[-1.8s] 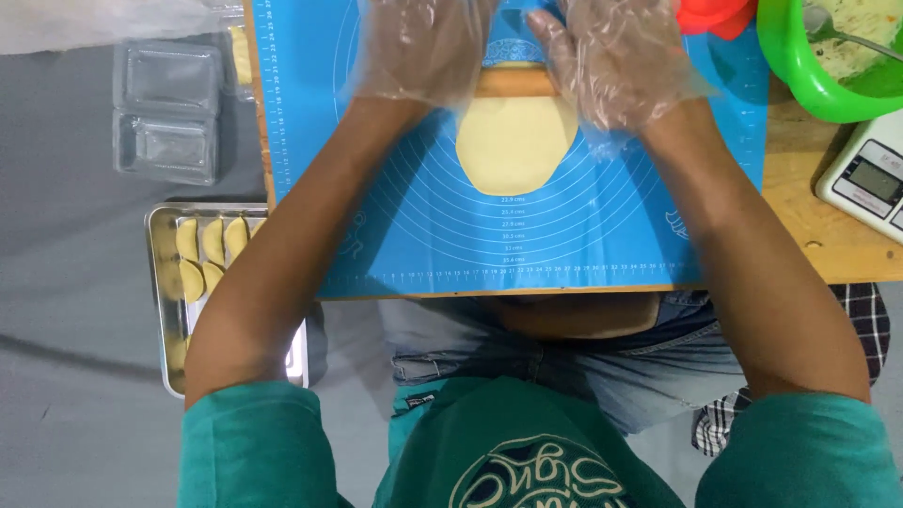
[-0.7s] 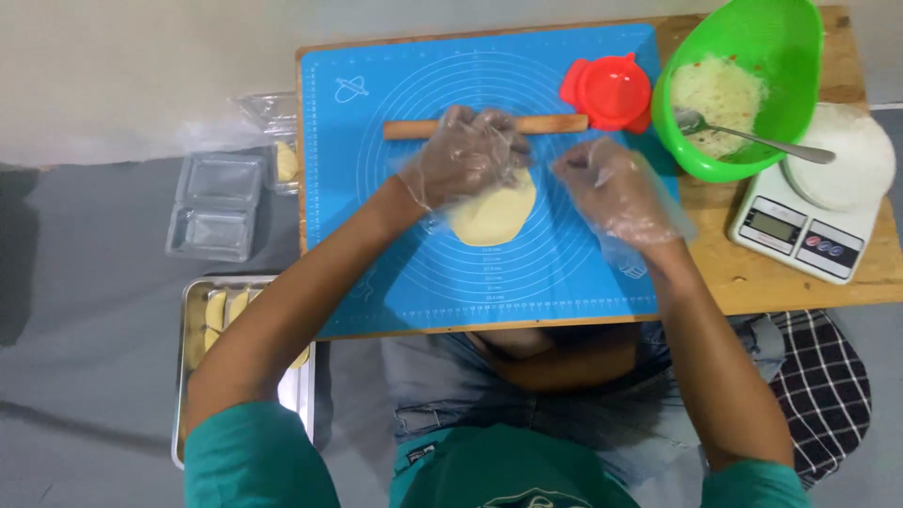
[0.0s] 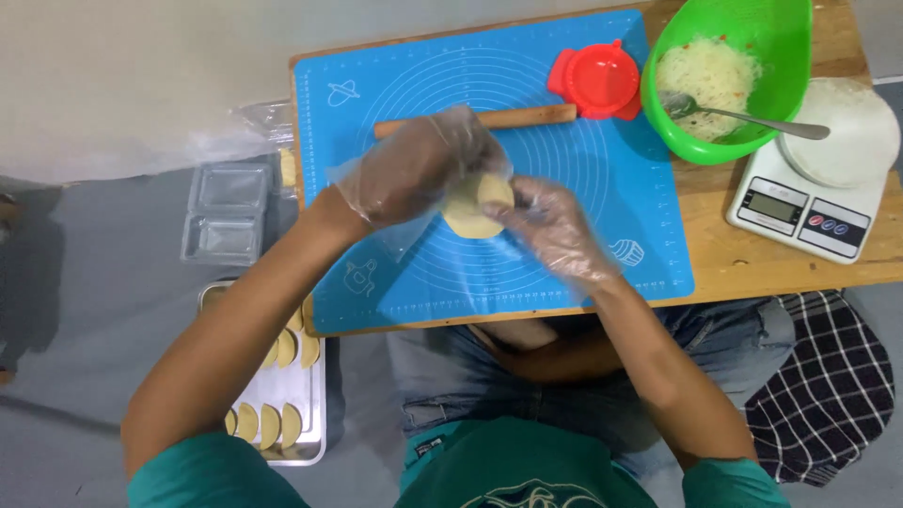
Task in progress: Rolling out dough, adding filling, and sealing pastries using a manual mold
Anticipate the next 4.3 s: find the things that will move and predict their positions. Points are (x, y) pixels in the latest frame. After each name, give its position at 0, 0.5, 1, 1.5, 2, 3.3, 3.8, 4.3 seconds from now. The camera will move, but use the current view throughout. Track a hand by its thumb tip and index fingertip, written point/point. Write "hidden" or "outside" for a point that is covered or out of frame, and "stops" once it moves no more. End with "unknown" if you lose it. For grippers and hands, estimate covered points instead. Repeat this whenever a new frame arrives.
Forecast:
wooden rolling pin: (476, 121) (476, 121) (473, 118) (493, 182) (496, 218) (511, 188) (514, 146) (526, 115)
flat round dough sheet: (477, 203) (487, 190) (482, 176) stops
left hand: (480, 166)/(493, 169) (469, 144)/(472, 142) (442, 93)/(439, 82) (531, 99)/(514, 69) (523, 160)/(510, 103) (514, 128)/(516, 75) (501, 118)/(505, 115) unknown
right hand: (484, 213)/(487, 184) (510, 157)/(504, 151) (514, 116)/(516, 104) (525, 198)/(511, 164) (532, 247)/(529, 208) (500, 176)/(522, 126) (539, 120)/(570, 93) (556, 59)/(562, 60)

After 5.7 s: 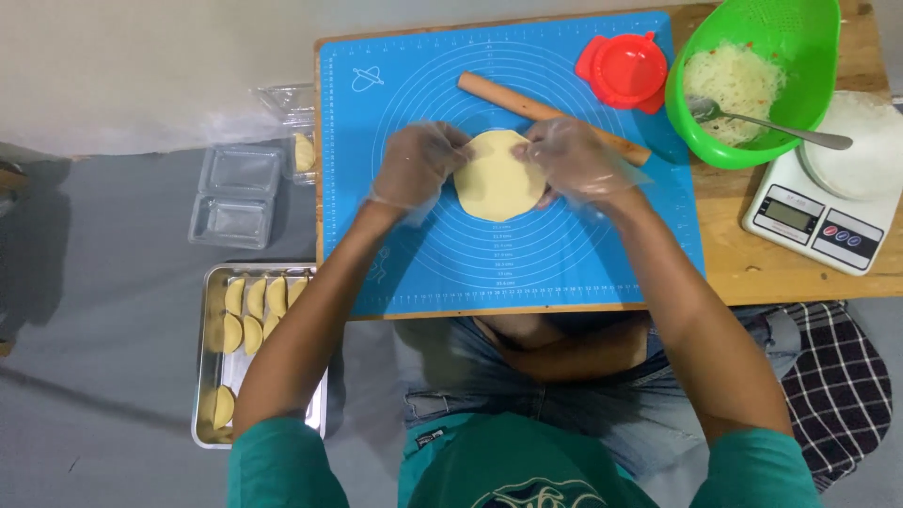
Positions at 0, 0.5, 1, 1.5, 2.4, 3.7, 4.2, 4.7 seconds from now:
wooden rolling pin: (553, 119) (539, 107) (500, 163) (490, 159) (533, 217) hidden (477, 100) (471, 83)
left hand: (469, 151)/(470, 152) (454, 133)/(443, 122) (473, 120)/(438, 85) (463, 115)/(427, 75) (502, 242)/(481, 191) unknown
right hand: (521, 143)/(519, 149) (572, 110)/(585, 107) (522, 157)/(516, 146) (485, 109)/(503, 93) (534, 237)/(517, 183) unknown

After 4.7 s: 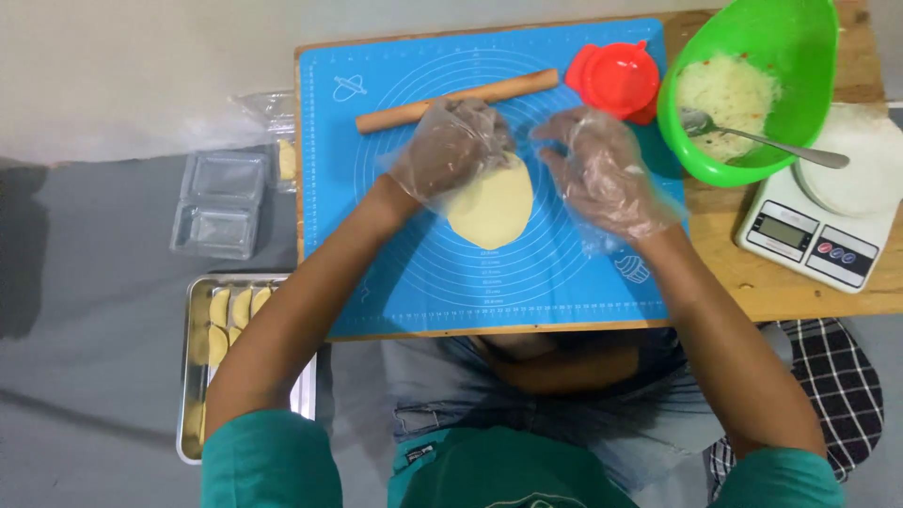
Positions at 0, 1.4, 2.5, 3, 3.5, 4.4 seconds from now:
wooden rolling pin: (459, 100) (459, 100) (501, 183) (502, 156) (502, 135) (497, 204)
left hand: (503, 162)/(498, 155) (467, 163)/(468, 143) (485, 177)/(467, 151) (499, 102)/(480, 59) unknown
right hand: (548, 149)/(543, 127) (516, 168)/(509, 150) (528, 187)/(529, 162) (513, 116)/(522, 74) (521, 81)/(527, 68) (495, 194)/(496, 132)

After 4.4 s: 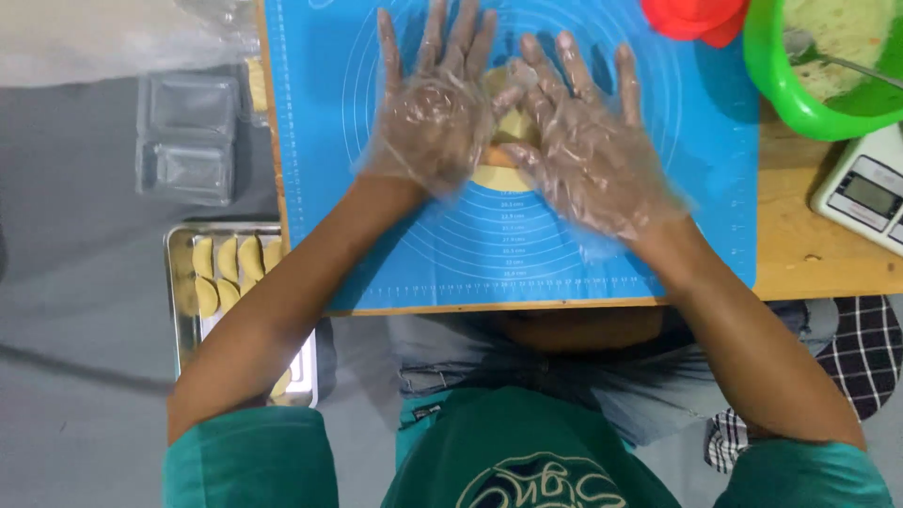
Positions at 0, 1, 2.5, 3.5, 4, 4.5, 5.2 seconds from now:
wooden rolling pin: (511, 157) (523, 223) (404, 112) (343, 65) (378, 47) stops
flat round dough sheet: (508, 130) (508, 130) (508, 130) (508, 130) (508, 130) (497, 119) (533, 135)
red plastic pastry mold: (694, 11) (694, 11) (694, 11) outside outside (583, 199) (576, 214)
left hand: (529, 105)/(489, 4) (463, 183)/(443, 135) (387, 81)/(346, 47) (348, 78)/(325, 70) (416, 93)/(415, 98) (455, 75)/(446, 75) (533, 106)/(523, 97)
right hand: (511, 145)/(514, 60) (533, 228)/(534, 195) outside (609, 28)/(621, 22) (616, 32)/(621, 33) (576, 250)/(569, 244) (542, 150)/(564, 36)

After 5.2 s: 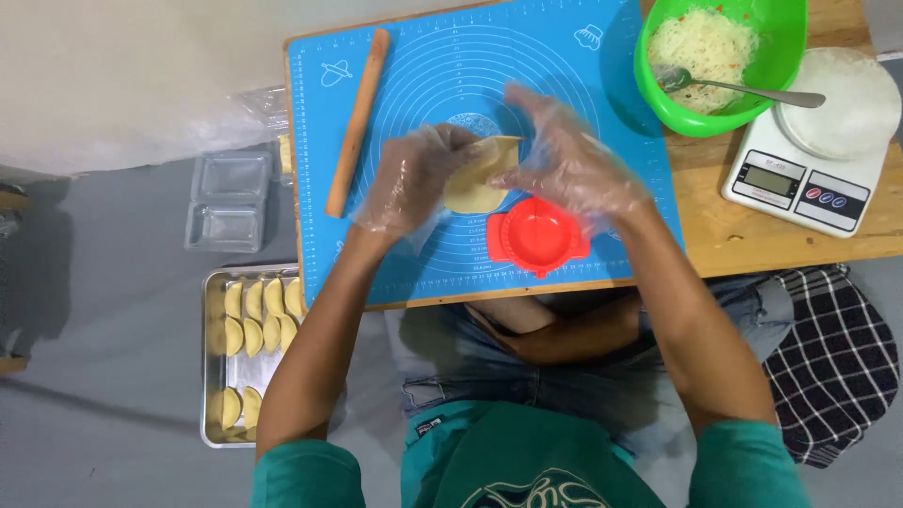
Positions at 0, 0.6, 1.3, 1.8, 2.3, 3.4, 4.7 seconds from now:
flat round dough sheet: (480, 174) (530, 216) (538, 225) (541, 221) (542, 225) (532, 259) (534, 250)
red plastic pastry mold: (538, 234) (538, 234) (538, 234) (538, 234) (538, 237) (534, 261) (532, 250)
left hand: (476, 152)/(473, 145) (494, 193)/(491, 194) (503, 194)/(503, 201) (501, 189)/(500, 195) (487, 220)/(487, 228) (457, 210)/(535, 232) (449, 242)/(528, 226)
right hand: (495, 184)/(500, 98) (563, 210)/(563, 198) (574, 198)/(571, 197) (575, 188)/(577, 191) (599, 216)/(605, 235) (573, 235)/(580, 195) (533, 277)/(555, 233)

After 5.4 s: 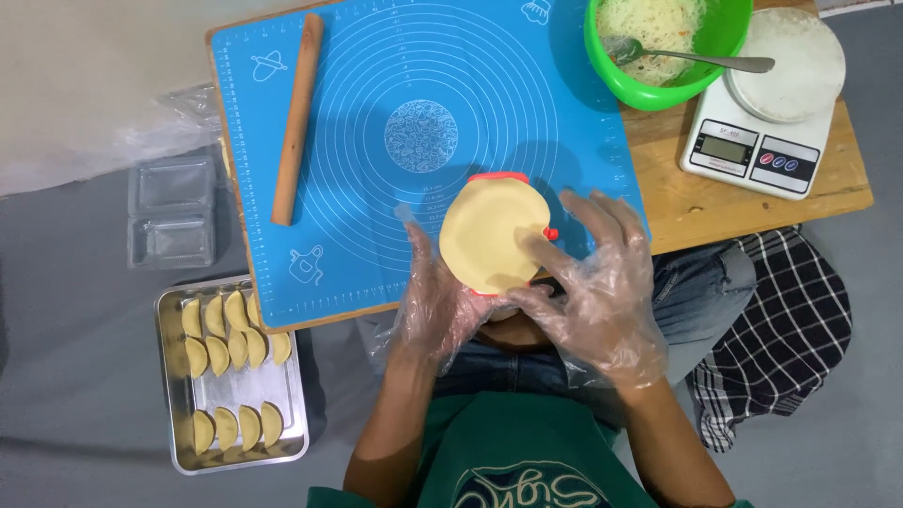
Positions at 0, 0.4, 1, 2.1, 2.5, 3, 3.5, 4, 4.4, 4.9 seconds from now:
flat round dough sheet: (494, 236) (493, 230) (449, 216) (442, 207) (444, 206) (444, 208) (445, 215) (455, 240) (466, 239) (465, 242)
red plastic pastry mold: (497, 234) (494, 228) (451, 216) (446, 210) (446, 210) (448, 210) (446, 218) (454, 245) (468, 244) (469, 245)
left hand: (406, 231)/(494, 211) (416, 219)/(482, 197) (410, 207)/(418, 211) (396, 217)/(392, 203) (399, 218)/(392, 201) (392, 219)/(395, 216) (381, 209)/(435, 243) (397, 217)/(432, 222) (405, 225)/(435, 216) (403, 227)/(432, 222)
right hand: (502, 282)/(525, 239) (526, 237)/(553, 214) (481, 196)/(483, 185) (474, 189)/(475, 163) (478, 181)/(476, 165) (491, 184)/(489, 187) (471, 213)/(490, 192) (469, 229)/(482, 186) (444, 269)/(454, 221) (458, 265)/(468, 218)

